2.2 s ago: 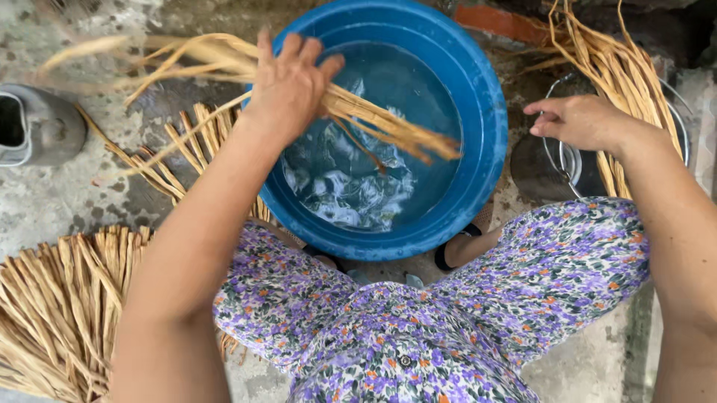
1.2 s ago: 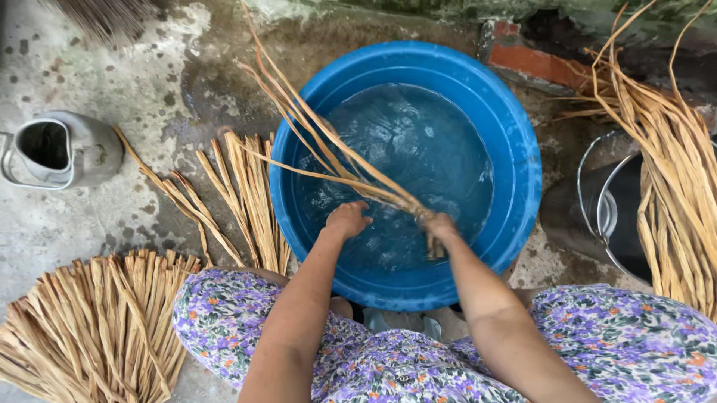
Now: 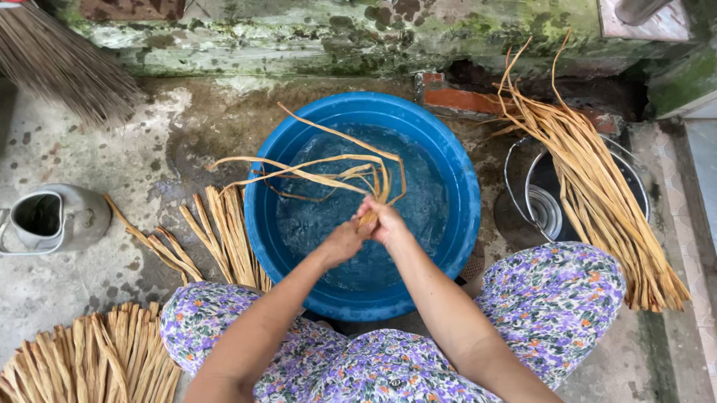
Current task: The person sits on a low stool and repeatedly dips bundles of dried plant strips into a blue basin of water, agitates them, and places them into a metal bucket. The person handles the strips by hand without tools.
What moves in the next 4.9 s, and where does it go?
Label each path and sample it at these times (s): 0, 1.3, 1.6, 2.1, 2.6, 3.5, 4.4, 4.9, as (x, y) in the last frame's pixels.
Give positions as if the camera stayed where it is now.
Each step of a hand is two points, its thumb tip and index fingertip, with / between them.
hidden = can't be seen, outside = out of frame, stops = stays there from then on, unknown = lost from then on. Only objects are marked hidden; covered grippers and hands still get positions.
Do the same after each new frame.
bunch of long dried plant strips: (364, 182) (389, 199) (355, 160) (369, 170) (306, 141) (348, 171) (331, 151) (346, 194)
left hand: (373, 223)/(367, 233) (343, 225)/(341, 227) (268, 189)/(275, 197) (326, 204)/(325, 213) (294, 176)/(302, 185) (348, 217)/(346, 217) (252, 195)/(262, 207) (299, 223)/(301, 229)
right hand: (364, 190)/(361, 194) (437, 153)/(428, 156) (470, 140)/(444, 148) (371, 171)/(356, 185) (387, 168)/(398, 166) (348, 189)/(339, 195) (463, 138)/(428, 153) (381, 144)/(378, 145)

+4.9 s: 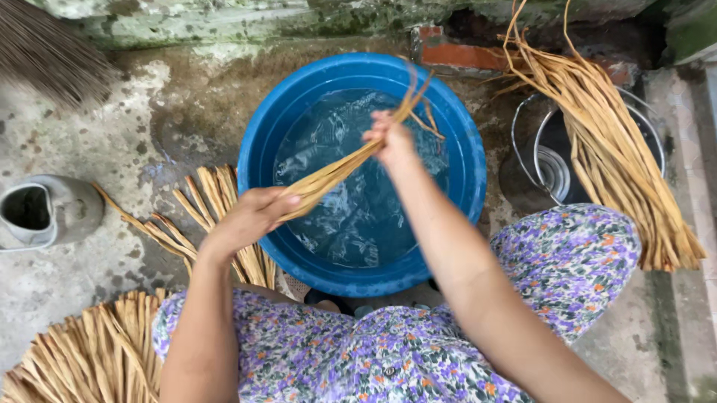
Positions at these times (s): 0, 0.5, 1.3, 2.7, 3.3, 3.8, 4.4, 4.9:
bunch of long dried plant strips: (345, 166) (293, 100) (344, 144) (345, 145) (336, 149) (335, 150) (335, 146) (346, 143)
left hand: (298, 199)/(301, 205) (246, 161)/(255, 169) (351, 186)/(355, 183) (350, 182)/(355, 183) (328, 174)/(333, 174) (327, 172)/(328, 173) (341, 179)/(338, 171) (362, 191)/(359, 180)
right hand: (379, 109)/(375, 110) (437, 97)/(419, 119) (366, 176)/(360, 173) (363, 178)/(359, 170) (357, 197)/(350, 180) (344, 206)/(342, 188) (355, 179)/(349, 181) (357, 187)/(354, 190)

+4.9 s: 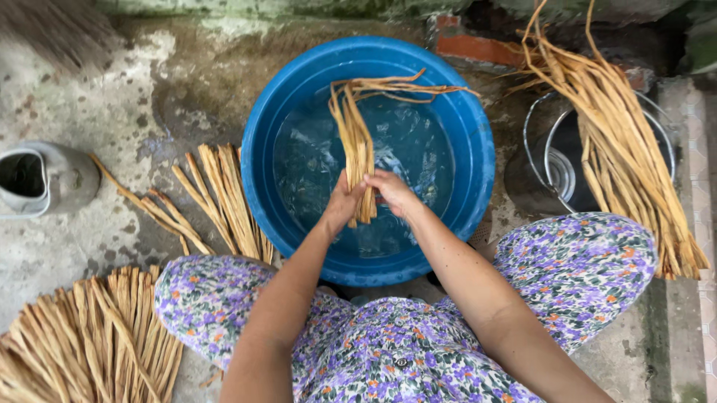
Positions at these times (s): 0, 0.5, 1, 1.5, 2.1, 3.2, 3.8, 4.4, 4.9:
bunch of long dried plant strips: (354, 129) (357, 151) (339, 145) (356, 142) (314, 164) (283, 99) (358, 166) (330, 133) (325, 146)
left hand: (367, 180)/(364, 168) (380, 230)/(379, 227) (331, 218)/(327, 218) (378, 208)/(377, 221) (240, 216)/(251, 223) (224, 157)/(244, 169) (293, 188)/(302, 192) (310, 170)/(312, 190) (260, 149)/(266, 166)
right hand: (362, 175)/(358, 178) (361, 223)/(359, 225) (403, 185)/(411, 190) (351, 190)/(351, 194) (444, 152)/(432, 164) (403, 143)/(397, 153) (422, 153)/(422, 152) (310, 155)/(300, 158) (437, 103)/(433, 99)

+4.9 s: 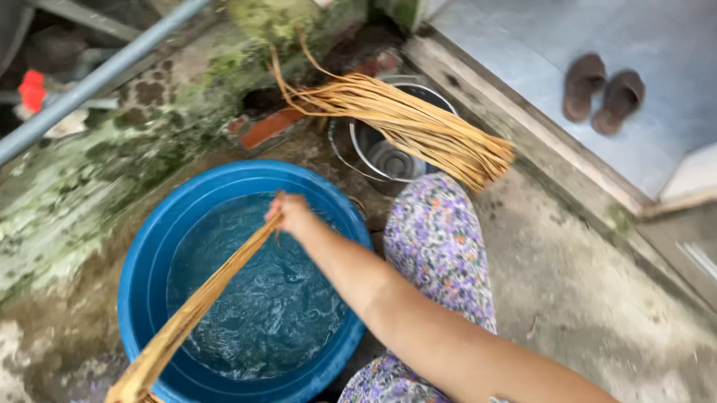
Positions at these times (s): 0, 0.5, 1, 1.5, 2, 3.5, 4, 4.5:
bunch of long dried plant strips: (207, 297) (203, 278) (274, 263) (279, 244) (279, 243) (281, 250) (231, 268) (236, 299)
left hand: (151, 354)/(172, 360) (224, 336)/(239, 344) (233, 334)/(244, 346) (280, 322)/(276, 320) (308, 313)/(309, 313) (289, 319)/(281, 313) (233, 286)/(238, 283) (60, 338)/(74, 336)
right hand: (268, 188)/(261, 188) (233, 295)/(239, 301) (296, 199)/(297, 204) (297, 306)/(288, 289) (282, 300)/(292, 298) (318, 264)/(321, 269) (262, 334)/(273, 334) (330, 264)/(338, 259)

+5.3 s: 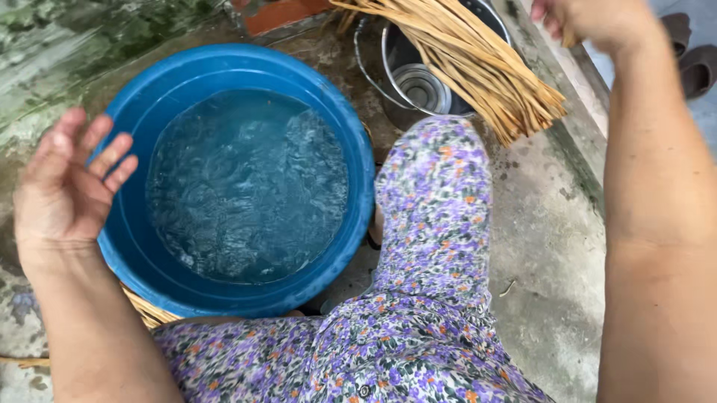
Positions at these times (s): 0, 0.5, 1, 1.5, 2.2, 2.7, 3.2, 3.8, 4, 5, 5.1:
bunch of long dried plant strips: (567, 31) (469, 38) (460, 25) hidden hidden hidden hidden hidden hidden hidden hidden
small bunch of three dried plant strips: (82, 363) (82, 363) (82, 363) (82, 363) (82, 363) (125, 347) (90, 378) outside outside (190, 200) (190, 198)
left hand: (59, 137)/(76, 117) (72, 167)/(79, 159) (57, 168)/(66, 155) outside (173, 326)/(147, 377) (190, 312)/(192, 318) (146, 329)/(138, 337) outside (35, 235)/(10, 234) (173, 232)/(153, 212) (170, 235)/(153, 215)
right hand: outside/(543, 21) (522, 89)/(529, 81) (505, 101)/(548, 54) (377, 29)/outside (365, 42)/(352, 24) (358, 45)/(345, 27) (314, 60)/(301, 40) (302, 73)/(289, 54) (305, 72)/(291, 55) (268, 183)/(250, 134) (262, 197)/(252, 155)

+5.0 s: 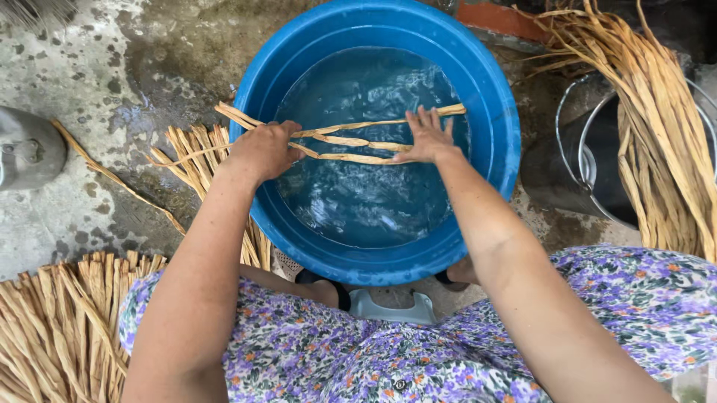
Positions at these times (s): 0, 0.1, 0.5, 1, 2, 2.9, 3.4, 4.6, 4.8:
small bunch of three dried plant strips: (342, 140) (343, 137) (336, 170) (374, 122) (381, 175) (384, 178) (377, 122) (387, 184) (339, 160)
left hand: (302, 156)/(295, 126) (298, 157)/(293, 128) (298, 164)/(293, 141) (375, 163)/(356, 146) (296, 177)/(303, 182) (299, 188)/(311, 171) (327, 181)/(335, 178) (323, 191)/(332, 192) (212, 143)/(228, 155)
right hand: (390, 163)/(405, 109) (377, 171)/(390, 128) (377, 197)/(387, 191) (395, 119)/(383, 111) (457, 135)/(454, 128) (453, 136)/(448, 134) (344, 146)/(326, 149) (420, 128)/(419, 124) (463, 133)/(456, 130)

